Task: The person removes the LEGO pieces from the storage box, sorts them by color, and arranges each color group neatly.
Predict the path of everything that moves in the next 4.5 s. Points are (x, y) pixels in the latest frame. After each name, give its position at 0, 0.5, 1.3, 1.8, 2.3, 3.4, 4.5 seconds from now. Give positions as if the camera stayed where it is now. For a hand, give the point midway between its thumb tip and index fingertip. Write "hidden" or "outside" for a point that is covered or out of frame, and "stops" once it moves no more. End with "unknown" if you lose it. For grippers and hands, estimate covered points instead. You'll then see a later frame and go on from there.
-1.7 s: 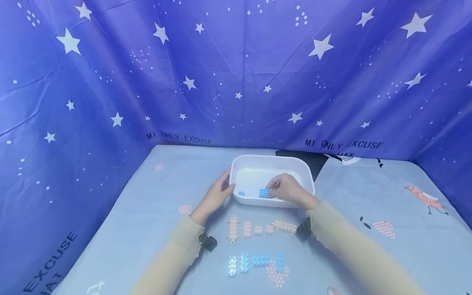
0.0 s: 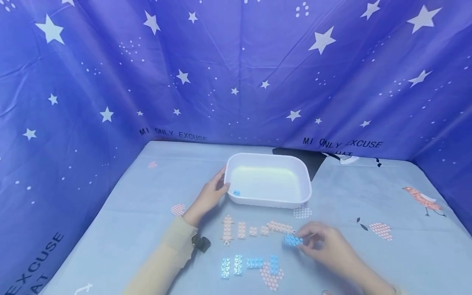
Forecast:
long blue LEGO brick: (293, 241) (294, 254) (296, 262) stops
right hand: (301, 245) (302, 258) (300, 266) (300, 245) (291, 222) (261, 187) (241, 189)

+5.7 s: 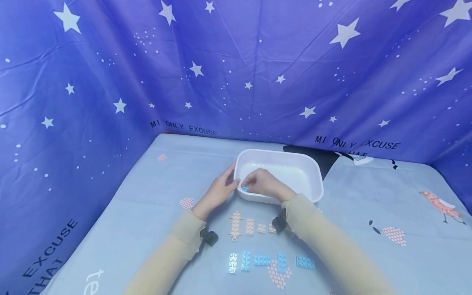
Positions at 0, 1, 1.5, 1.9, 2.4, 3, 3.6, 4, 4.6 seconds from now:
small square blue LEGO brick: (245, 188) (250, 185) (258, 181) (272, 179) (299, 190) (328, 224) (331, 257) (330, 264) (330, 265)
right hand: (249, 190) (254, 184) (262, 181) (275, 181) (302, 191) (332, 224) (332, 258) (332, 268) (332, 262)

